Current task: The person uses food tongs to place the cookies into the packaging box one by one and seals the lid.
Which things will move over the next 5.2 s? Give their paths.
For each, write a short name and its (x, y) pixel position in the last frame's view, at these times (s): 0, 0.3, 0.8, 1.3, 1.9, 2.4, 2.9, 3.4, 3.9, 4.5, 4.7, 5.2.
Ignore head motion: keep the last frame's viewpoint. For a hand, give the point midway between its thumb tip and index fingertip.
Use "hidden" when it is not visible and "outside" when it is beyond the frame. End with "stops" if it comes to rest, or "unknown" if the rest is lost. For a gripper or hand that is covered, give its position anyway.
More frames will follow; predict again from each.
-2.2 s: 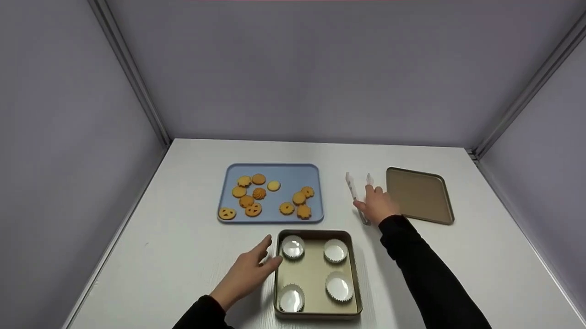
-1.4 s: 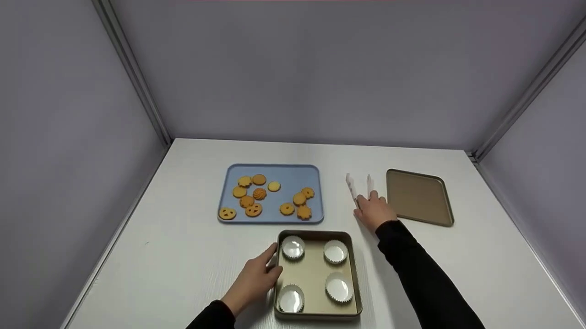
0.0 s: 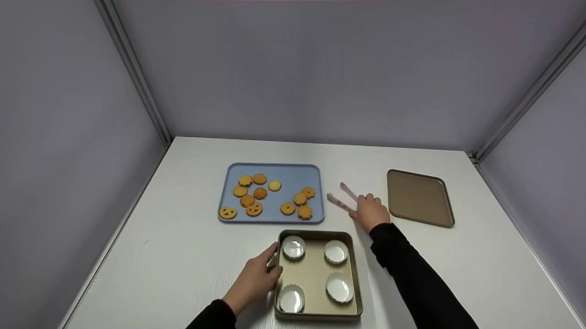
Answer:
pink food tongs: (352, 204) (351, 201) (347, 197) (334, 201) (321, 204) (317, 203) (322, 200) (334, 206) (348, 218) (368, 244) (367, 249) (362, 250)
plain golden round cookie: (300, 198) (300, 198) (300, 198) (300, 198) (300, 198) (297, 200) (303, 193) (311, 199) (323, 211) (339, 243) (340, 248) (338, 252)
right hand: (354, 209) (354, 205) (348, 199) (333, 206) (321, 209) (316, 208) (323, 205) (336, 210) (352, 222) (371, 246) (373, 254) (369, 255)

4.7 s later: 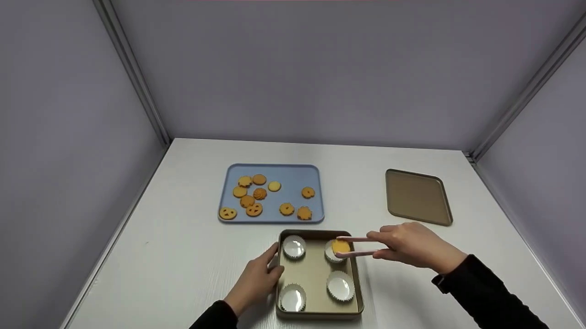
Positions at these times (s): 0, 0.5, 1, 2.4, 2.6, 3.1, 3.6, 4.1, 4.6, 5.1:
pink food tongs: (368, 247) (363, 249) (360, 250) (357, 246) (354, 242) (341, 214) (328, 208) (324, 210) stops
right hand: (374, 252) (370, 253) (367, 255) (362, 251) (359, 247) (346, 221) (332, 216) (326, 217) stops

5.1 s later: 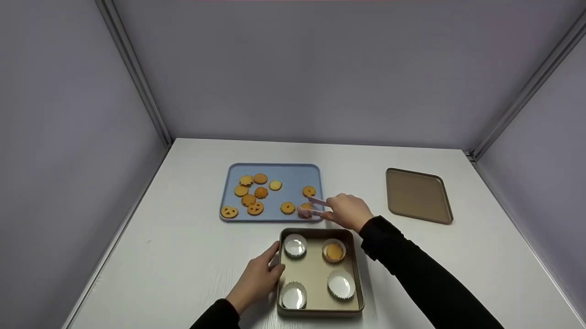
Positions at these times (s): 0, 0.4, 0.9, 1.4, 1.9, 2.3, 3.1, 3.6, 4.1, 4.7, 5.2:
pink food tongs: (323, 209) (324, 209) (325, 211) (328, 212) (334, 208) (335, 206) (331, 222) (330, 240) (323, 243) stops
orange-brown flower-shaped cookie: (306, 210) (308, 210) (309, 210) (311, 209) (315, 203) (313, 199) (303, 216) (301, 239) (297, 244) stops
right hand: (325, 214) (326, 214) (327, 218) (331, 218) (336, 214) (336, 212) (331, 225) (330, 241) (325, 248) stops

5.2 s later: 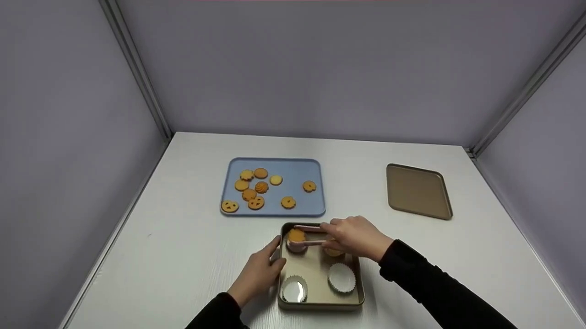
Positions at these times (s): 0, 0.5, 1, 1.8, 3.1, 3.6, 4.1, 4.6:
pink food tongs: (321, 236) (322, 236) (324, 235) (331, 234) (335, 196) (332, 198) (328, 195) (326, 192)
right hand: (323, 240) (324, 240) (326, 239) (333, 238) (335, 203) (334, 205) (331, 202) (328, 198)

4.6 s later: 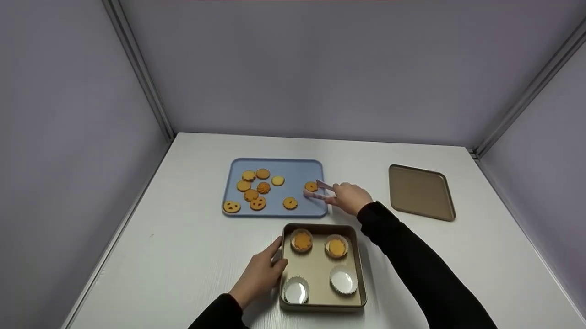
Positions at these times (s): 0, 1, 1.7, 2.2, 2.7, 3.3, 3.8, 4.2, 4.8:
pink food tongs: (328, 193) (331, 195) (349, 203) (368, 216) (380, 239) (380, 268) (376, 273) (372, 275) (370, 274)
scalloped cookie with center dot: (311, 186) (310, 190) (321, 194) (336, 207) (343, 236) (346, 271) (344, 277) (344, 280) (342, 283)
right hand: (330, 199) (332, 200) (351, 206) (370, 220) (380, 241) (384, 271) (380, 276) (377, 277) (375, 277)

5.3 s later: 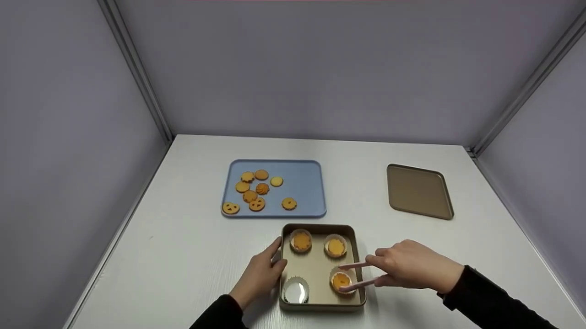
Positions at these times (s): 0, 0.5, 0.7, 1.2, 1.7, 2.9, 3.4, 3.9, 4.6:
pink food tongs: (369, 273) (366, 253) (363, 240) (346, 213) (328, 202) (310, 204) (311, 204) (309, 204) (316, 200)
right hand: (373, 275) (371, 256) (369, 244) (350, 216) (330, 206) (312, 209) (312, 209) (312, 209) (318, 205)

